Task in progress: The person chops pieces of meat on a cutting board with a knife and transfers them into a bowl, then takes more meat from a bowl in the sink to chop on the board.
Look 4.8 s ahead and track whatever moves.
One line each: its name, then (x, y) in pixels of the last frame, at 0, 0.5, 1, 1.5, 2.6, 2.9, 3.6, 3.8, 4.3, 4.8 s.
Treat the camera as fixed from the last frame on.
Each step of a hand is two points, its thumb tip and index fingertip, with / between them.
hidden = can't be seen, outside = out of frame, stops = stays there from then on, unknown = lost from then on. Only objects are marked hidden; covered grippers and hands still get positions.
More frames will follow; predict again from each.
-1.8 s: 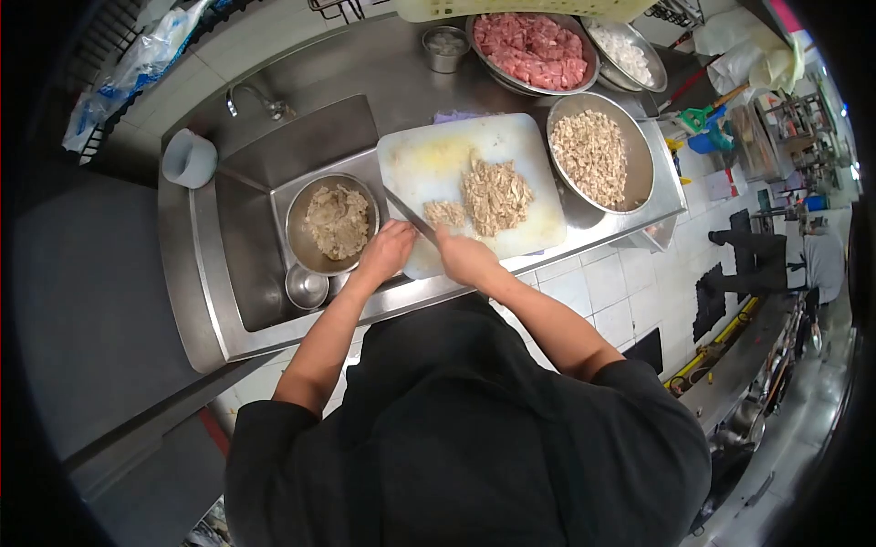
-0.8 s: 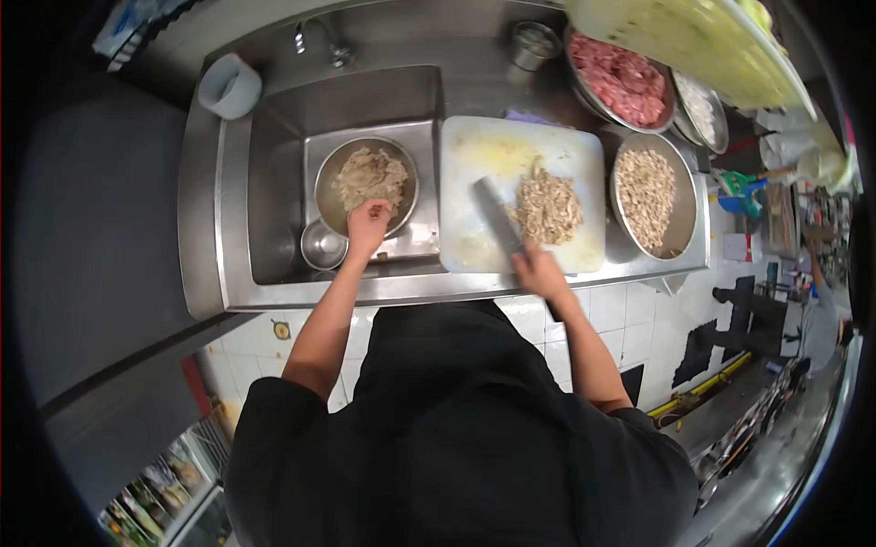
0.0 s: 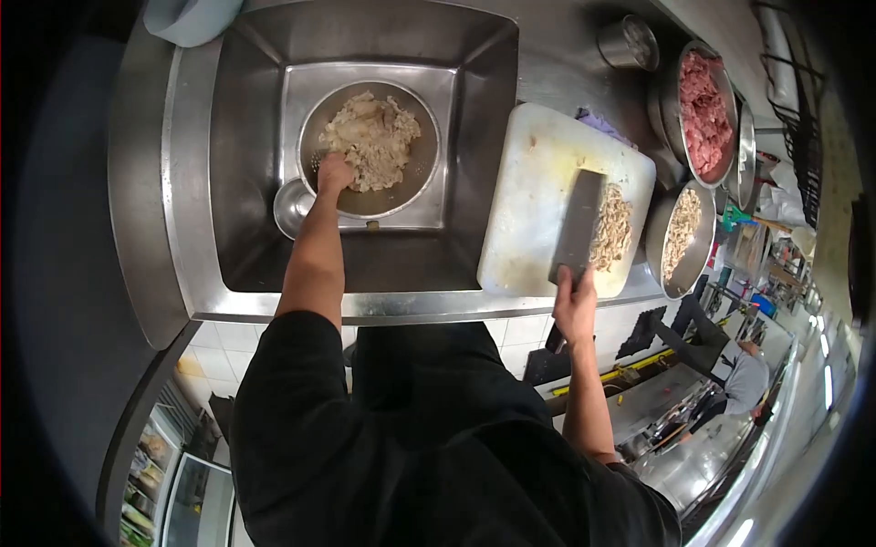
steel cleaver with black handle: (576, 242) (596, 243) (599, 267) (582, 251) (567, 258) (566, 255) (598, 271) (590, 281) (596, 247) (567, 255)
handful of pale cooked meat: hidden (440, 201) (563, 242) (564, 232) (562, 233) (562, 235) (554, 242) (547, 247) (550, 247) (557, 236)
left hand: (349, 164)/(346, 158) (461, 213)/(460, 205) (570, 257)/(577, 249) (562, 258)/(565, 248) (550, 258)/(558, 250) (550, 260)/(558, 252) (570, 245)/(584, 236) (557, 256)/(564, 246) (558, 249)/(566, 241) (540, 262)/(545, 256)
right hand: (565, 268)/(572, 264) (589, 271)/(594, 268) (588, 308)/(592, 296) (580, 292)/(580, 281) (565, 304)/(566, 293) (564, 304)/(565, 293) (585, 308)/(591, 296) (579, 323)/(584, 309) (583, 293)/(591, 279) (568, 301)/(570, 289)

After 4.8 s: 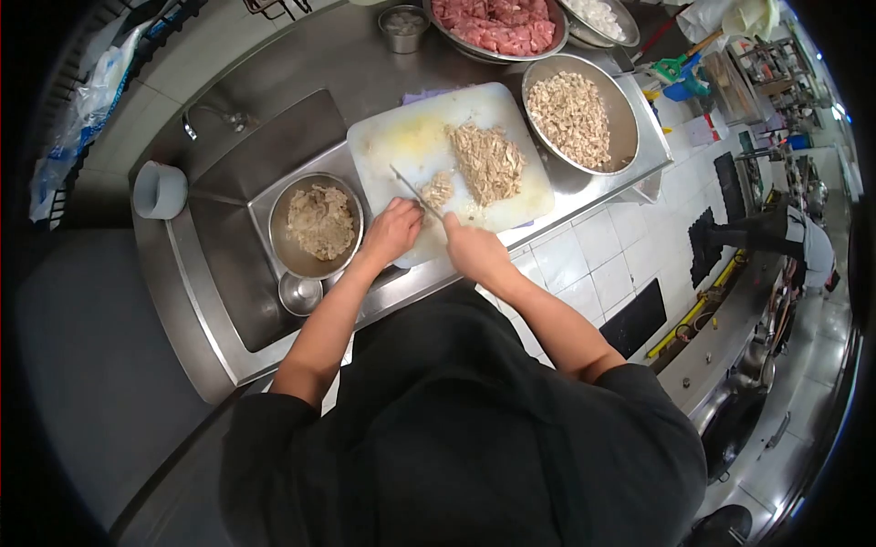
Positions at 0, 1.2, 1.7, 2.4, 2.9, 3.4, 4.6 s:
steel cleaver with black handle: (424, 201) (424, 199) (446, 215) (440, 223) (449, 187) (450, 187) (457, 184)
handful of pale cooked meat: hidden hidden hidden hidden hidden (335, 224) (407, 197)
left hand: (418, 222)/(419, 215) (406, 227)/(410, 213) (428, 225)/(425, 210) (335, 218)/(335, 211) (305, 223)/(290, 209) (331, 232)/(328, 232) (413, 212)/(420, 195)
right hand: (458, 235)/(455, 226) (448, 231)/(450, 218) (472, 258)/(474, 245) (461, 253)/(465, 235) (457, 213)/(465, 207) (452, 217)/(463, 212) (467, 219)/(477, 208)

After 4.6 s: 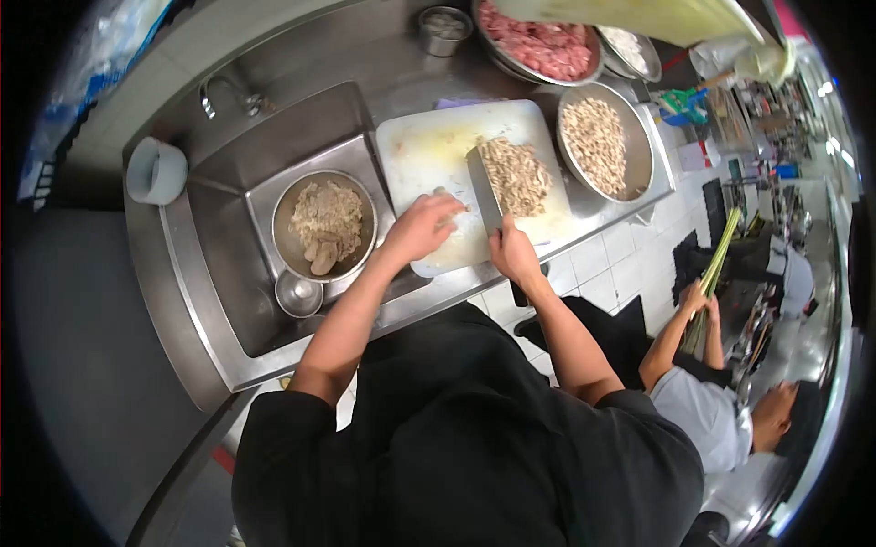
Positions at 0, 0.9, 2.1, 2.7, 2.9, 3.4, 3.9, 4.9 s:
steel cleaver with black handle: (487, 200) (485, 211) (496, 212) (471, 213) (461, 189) (460, 218) (459, 227) (476, 190)
handful of pale cooked meat: (443, 209) (480, 223) (471, 230) (466, 229) (459, 232) (471, 221) (471, 221) hidden
left hand: (448, 225)/(457, 208) (471, 234)/(471, 220) (465, 226)/(479, 214) (453, 231)/(461, 224) (449, 239)/(458, 231) (449, 236)/(455, 229) (440, 238)/(446, 232) (312, 237)/(312, 229)
right hand: (496, 235)/(505, 225) (512, 250)/(510, 244) (517, 251)/(517, 236) (485, 250)/(487, 238) (475, 228)/(479, 212) (475, 255)/(479, 244) (481, 265)/(482, 251) (488, 213)/(497, 214)

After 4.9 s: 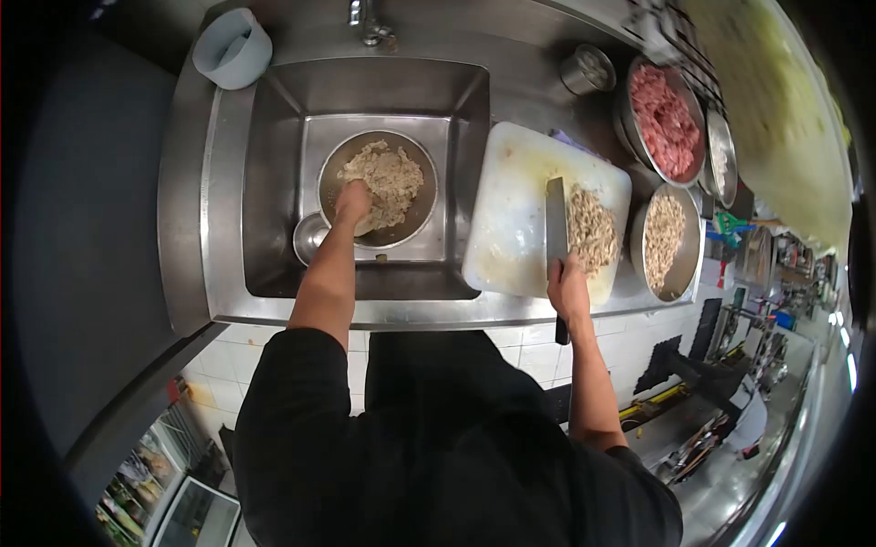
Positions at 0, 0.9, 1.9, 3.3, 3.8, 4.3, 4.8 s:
steel cleaver with black handle: (557, 235) (550, 232) (550, 233) (554, 241) (552, 259) (548, 238) (544, 238)
left hand: (363, 195)/(366, 187) (386, 189)/(384, 185) (382, 173)/(380, 161) (541, 267)/(544, 261) (538, 265)/(542, 259) (537, 264)/(541, 257) (527, 268)/(533, 261)
right hand: (559, 262)/(564, 266) (545, 263)/(554, 266) (543, 265)/(552, 269) (559, 291)/(559, 283) (556, 306)/(557, 298) (557, 280)/(558, 270) (549, 290)/(548, 283)

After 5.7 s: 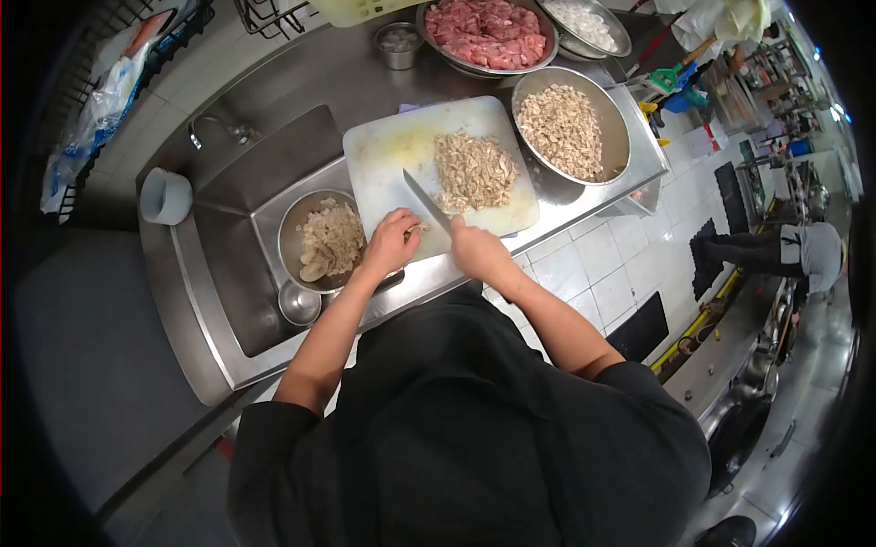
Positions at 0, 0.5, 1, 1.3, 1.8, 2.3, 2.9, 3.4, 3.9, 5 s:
steel cleaver with black handle: (433, 206) (409, 199) (413, 161) (406, 187) (406, 165) (418, 205) (394, 171) (424, 197) (397, 210) (419, 239)
handful of pale cooked meat: (419, 228) (414, 235) (410, 235) (411, 231) (409, 226) (420, 227) (410, 229) (421, 230) (418, 233) (450, 211)
left hand: (416, 233)/(417, 222) (413, 233)/(416, 227) (409, 232)/(411, 223) (411, 242)/(412, 228) (404, 239)/(407, 229) (416, 242)/(417, 230) (409, 242)/(410, 229) (417, 243)/(418, 233) (416, 243)/(419, 232) (409, 251)/(410, 241)
right hand: (465, 240)/(464, 230) (431, 237)/(434, 224) (430, 200)/(438, 194) (433, 217)/(435, 210) (432, 201)/(438, 196) (457, 234)/(455, 225) (422, 204)/(425, 197) (456, 227)/(456, 215) (438, 236)/(436, 228) (457, 261)/(454, 253)

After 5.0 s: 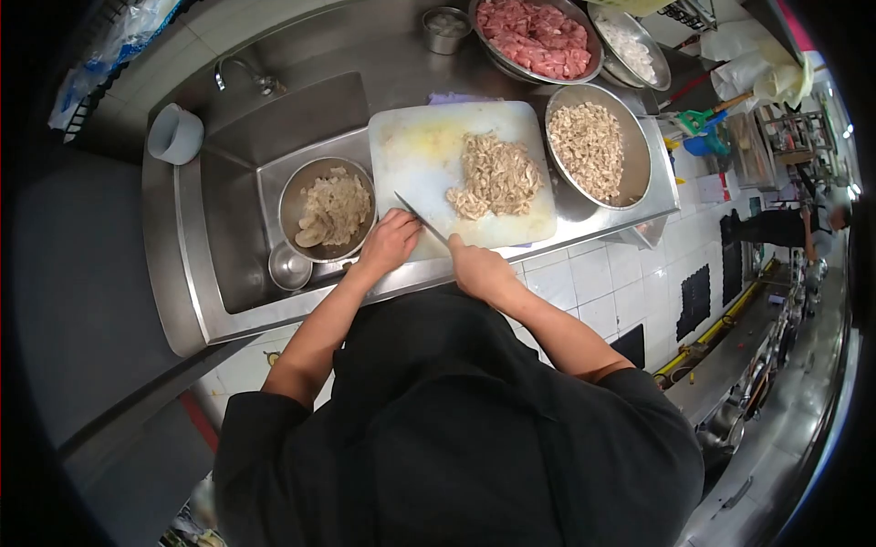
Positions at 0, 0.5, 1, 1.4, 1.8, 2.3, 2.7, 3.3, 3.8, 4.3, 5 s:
steel cleaver with black handle: (428, 226) (404, 198) (464, 197) (450, 189) (446, 196) (472, 192) (449, 198) (437, 194) (434, 179) (426, 197) (412, 184)
handful of pale cooked meat: hidden hidden hidden hidden (325, 187) (440, 205) (450, 206) (450, 203) (442, 209) (445, 204) (446, 198)
left hand: (416, 235)/(418, 226) (409, 234)/(413, 225) (331, 222)/(335, 216) (323, 190)/(327, 181) (323, 188)/(321, 184) (427, 213)/(424, 196) (441, 219)/(445, 209) (440, 215)/(442, 208) (434, 218)/(439, 205) (427, 222)/(432, 211) (421, 222)/(425, 214)
right hand: (463, 255)/(461, 247) (435, 227)/(436, 221) (475, 221)/(484, 220) (445, 217)/(457, 217) (449, 222)/(460, 219) (483, 229)/(493, 223) (477, 240)/(478, 234) (470, 235)/(469, 228) (464, 218)/(464, 207) (457, 238)/(457, 226) (441, 222)/(443, 211)

